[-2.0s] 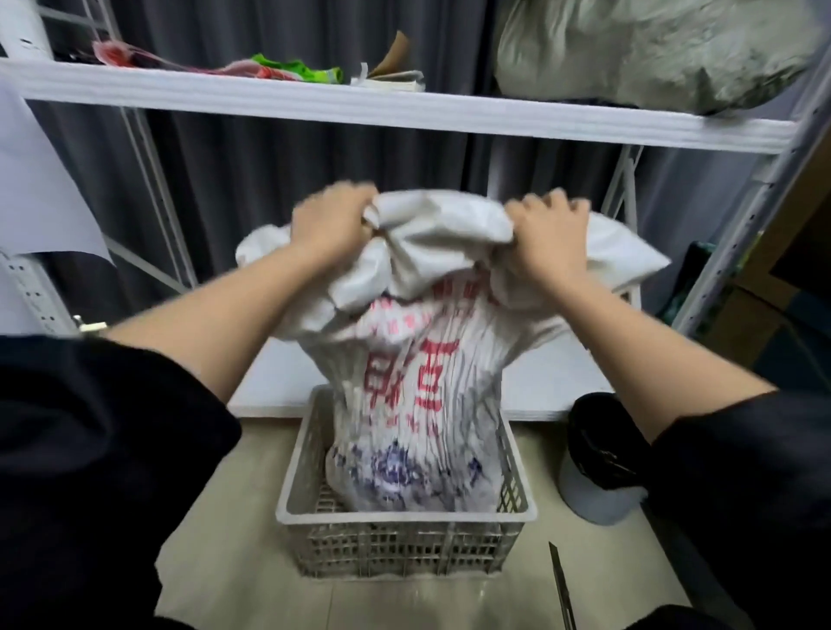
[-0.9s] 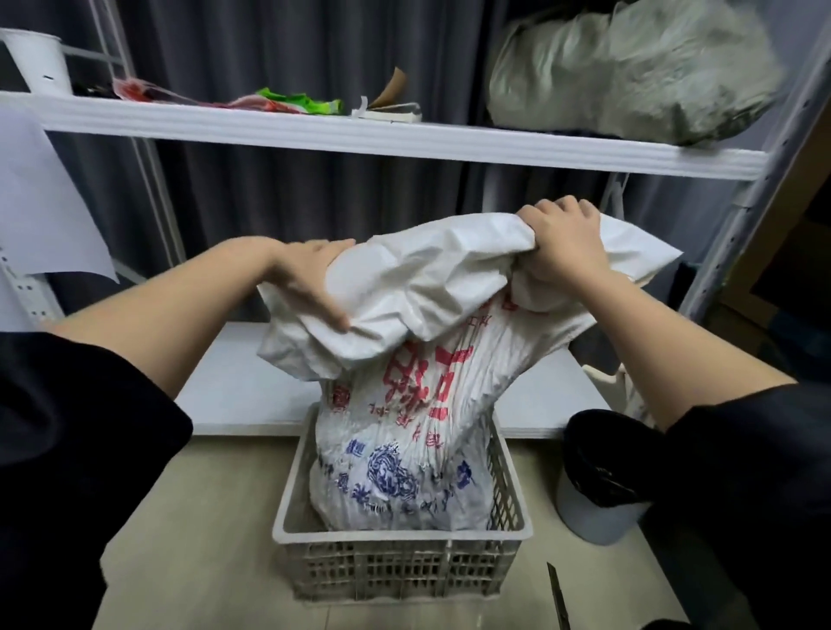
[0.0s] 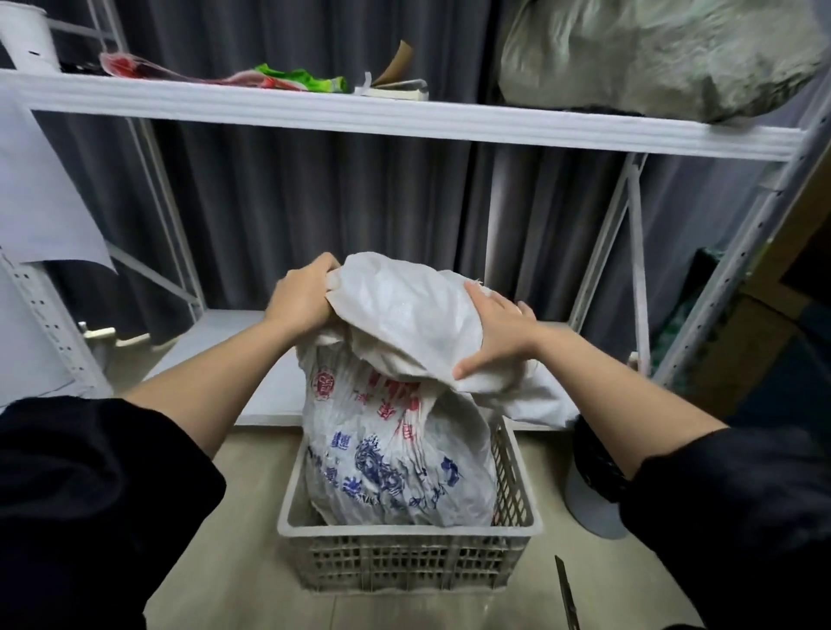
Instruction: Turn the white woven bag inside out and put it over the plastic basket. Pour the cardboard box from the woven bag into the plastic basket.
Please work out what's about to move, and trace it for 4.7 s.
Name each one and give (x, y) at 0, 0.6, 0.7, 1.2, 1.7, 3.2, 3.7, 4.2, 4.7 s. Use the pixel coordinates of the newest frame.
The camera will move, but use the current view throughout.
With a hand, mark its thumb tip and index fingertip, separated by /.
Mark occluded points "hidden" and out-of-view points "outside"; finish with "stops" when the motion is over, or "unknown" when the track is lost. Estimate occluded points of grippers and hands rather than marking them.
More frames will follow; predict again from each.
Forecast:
white woven sack with red and blue print: (405, 383) (422, 369) (430, 352) (392, 319) (398, 262) (435, 222) (432, 232) (468, 205) (543, 160)
left hand: (337, 282)/(338, 279) (387, 333)/(371, 272) (385, 272)/(371, 245) (359, 178)/(360, 159) (355, 112)/(360, 94) (391, 30)/(390, 32) (415, 57)/(381, 57) outside outside
right hand: (452, 373)/(465, 282) (484, 264)/(479, 256) (490, 231)/(487, 217) (488, 196)/(486, 163) (513, 125)/(506, 98) (574, 32)/(579, 2) (581, 47)/(567, 8) outside outside

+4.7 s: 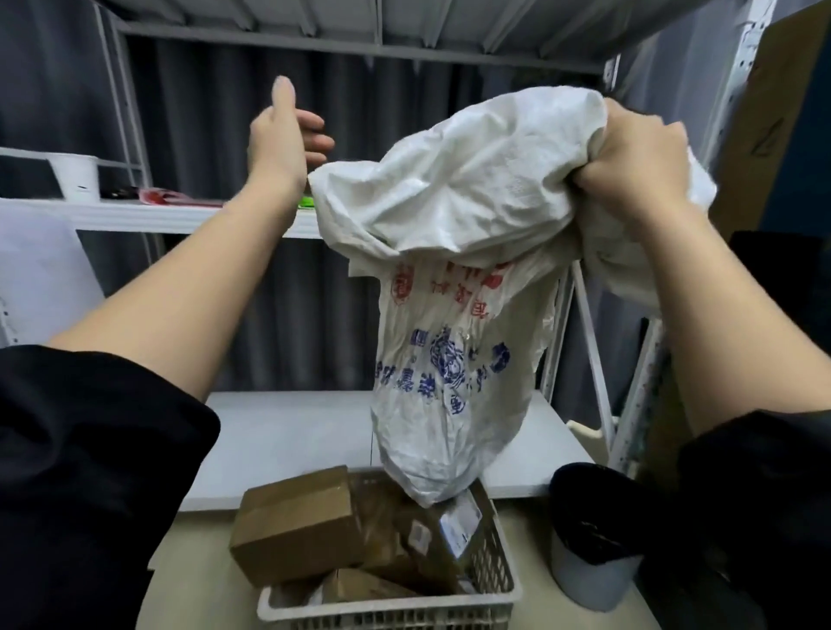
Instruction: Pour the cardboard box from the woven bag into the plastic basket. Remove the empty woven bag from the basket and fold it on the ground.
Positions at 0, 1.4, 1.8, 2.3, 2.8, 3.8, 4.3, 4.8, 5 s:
white woven sack with red and blue print: (470, 266) (409, 304) (390, 362) (373, 391) (371, 390) (368, 387) (345, 336) (278, 344) (253, 362)
plain brown taped cardboard box: (299, 526) (299, 526) (299, 526) (293, 506) (320, 540) (338, 558) stops
left hand: (280, 81)/(324, 130) (271, 323)/(286, 326) (300, 465)/(287, 424) (302, 553)/(329, 470) (339, 556)/(370, 488) (354, 483)/(351, 482) (282, 369)/(266, 365) (206, 323)/(205, 320) (183, 306)/(193, 311)
right hand: (586, 157)/(591, 118) (489, 238)/(487, 223) (455, 315)/(452, 302) (439, 368)/(431, 356) (440, 368)/(432, 355) (435, 364)/(429, 352) (429, 288)/(423, 270) (379, 268)/(386, 225) (362, 284)/(369, 246)

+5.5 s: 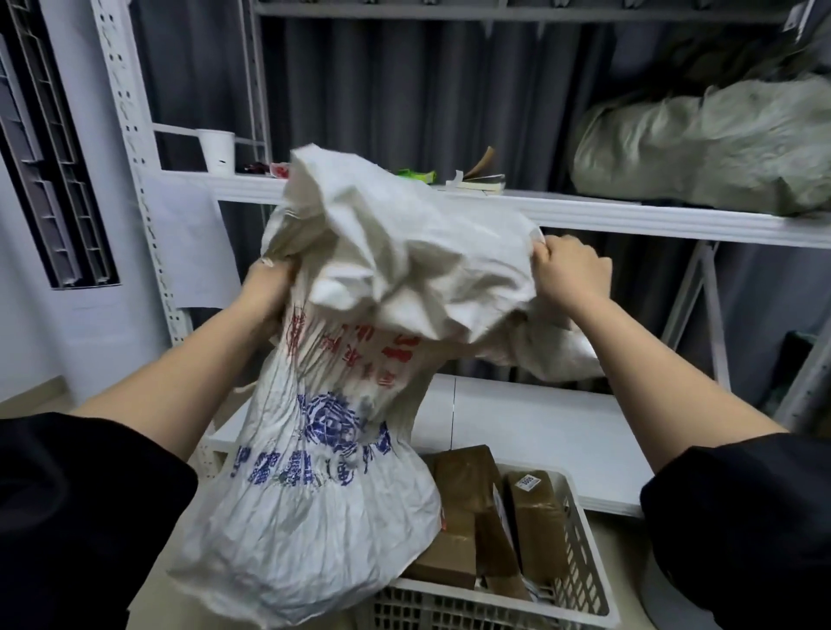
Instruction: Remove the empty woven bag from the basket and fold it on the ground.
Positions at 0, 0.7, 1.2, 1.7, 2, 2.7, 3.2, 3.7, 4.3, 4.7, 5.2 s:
white woven sack with red and blue print: (364, 357) (335, 386) (371, 393) (345, 390) (360, 389) (414, 406) (385, 408) (390, 413) (447, 449) (454, 476) (536, 411)
left hand: (303, 262)/(311, 257) (326, 203)/(332, 195) (312, 219)/(327, 206) (270, 230)/(275, 221) (294, 207)/(304, 191) (268, 225)/(265, 213) (190, 242)/(177, 230) (279, 223)/(293, 214) (438, 240)/(421, 244) (511, 287)/(507, 304) (406, 350)/(350, 339)
right hand: (544, 241)/(543, 253) (490, 276)/(502, 220) (479, 316)/(543, 273) (572, 274)/(600, 254) (493, 275)/(529, 305) (524, 385)/(525, 390) (560, 364)/(564, 345) (541, 441)/(539, 408) (496, 340)/(483, 338) (479, 334)/(485, 327) (614, 282)/(607, 254)

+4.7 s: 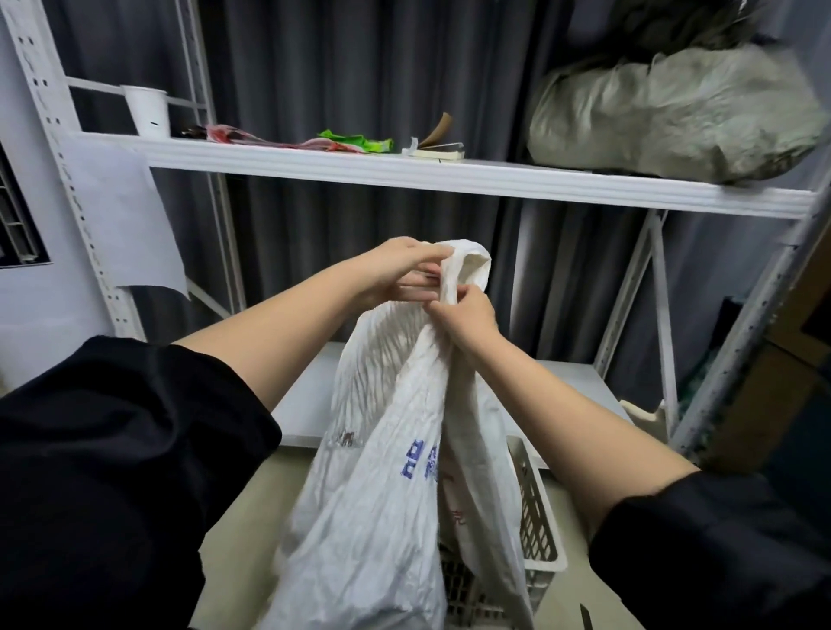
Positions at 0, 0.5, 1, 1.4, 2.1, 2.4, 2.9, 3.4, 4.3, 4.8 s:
white woven sack with red and blue print: (403, 442) (484, 375) (499, 366) (465, 373) (480, 387) (479, 369) (488, 387) (507, 385) (472, 358) (455, 357)
left hand: (456, 252)/(452, 270) (354, 319)/(300, 312) (379, 290)/(371, 263) (388, 260)/(391, 266) (341, 259)/(346, 276) (340, 214)/(334, 173) (344, 241)/(340, 231) (353, 243)/(364, 241) (337, 275)/(320, 183) (427, 235)/(430, 167)
right hand: (427, 302)/(435, 295) (557, 246)/(551, 218) (593, 234)/(599, 198) (586, 261)/(590, 226) (638, 281)/(642, 266) (666, 291)/(670, 274) (668, 278)/(668, 260) (659, 266)/(665, 254) (620, 273)/(646, 228) (483, 237)/(501, 165)

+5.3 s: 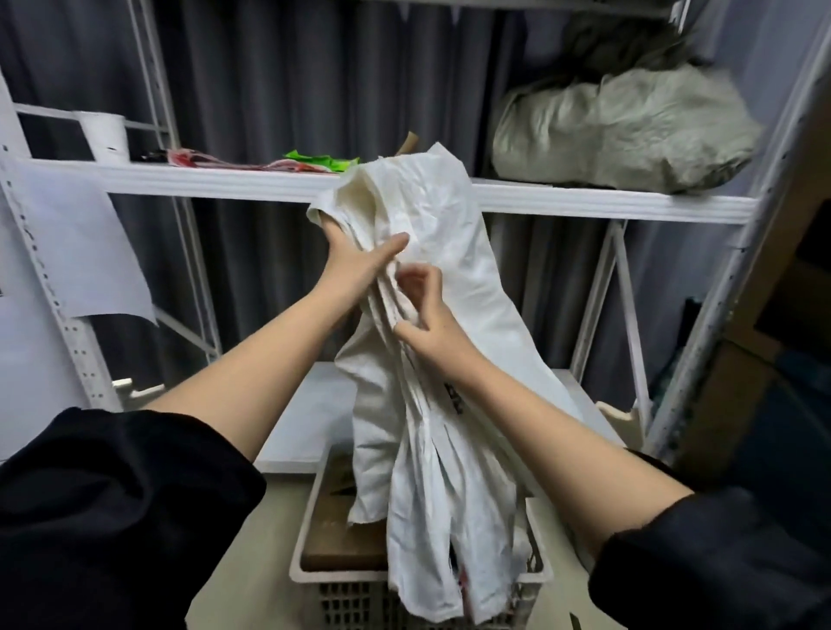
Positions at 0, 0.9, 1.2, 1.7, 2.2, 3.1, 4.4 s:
white woven sack with red and blue print: (435, 377) (376, 349) (366, 351) (342, 347) (319, 323) (363, 365) (412, 437)
left hand: (397, 238)/(329, 208) (307, 237)/(299, 203) (285, 244)/(286, 232) (225, 233)/(212, 239) (137, 239)/(165, 221) (277, 244)/(275, 232) (322, 334)/(327, 340)
right hand: (392, 320)/(395, 277) (448, 408)/(487, 339) (429, 409)/(435, 386) (497, 390)/(466, 420) (492, 422)/(485, 430) (413, 356)/(445, 292) (491, 333)/(492, 346)

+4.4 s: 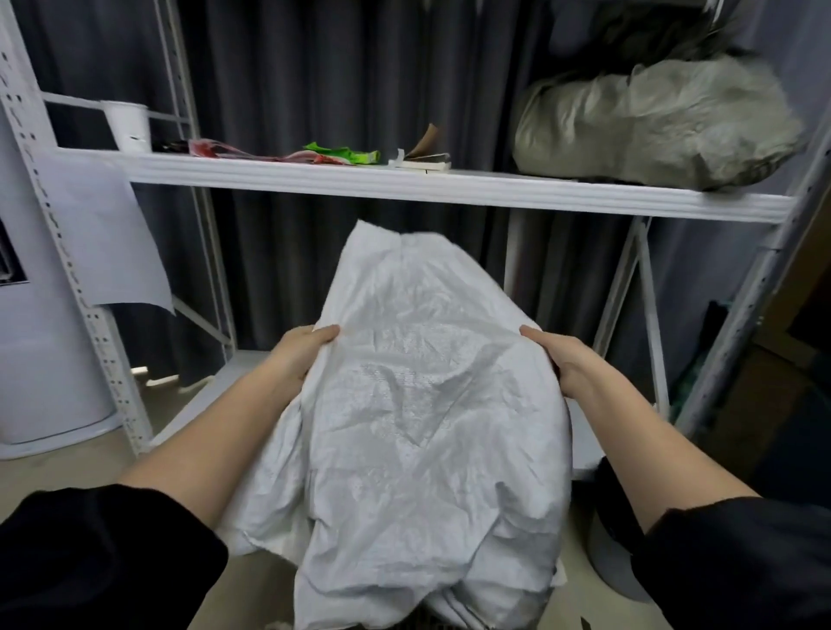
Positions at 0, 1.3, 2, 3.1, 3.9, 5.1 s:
white woven sack with red and blue print: (428, 435) (433, 417) (426, 413) (199, 415) (219, 523) (225, 557)
left hand: (339, 328)/(344, 334) (445, 353)/(441, 313) (360, 327)/(317, 329) (141, 415)/(167, 413) (194, 557)/(204, 545) (187, 588)/(157, 578)
right hand: (512, 331)/(512, 345) (502, 333)/(516, 349) (510, 320)/(484, 343) (268, 381)/(312, 362) (238, 534)/(241, 508) (271, 583)/(264, 548)

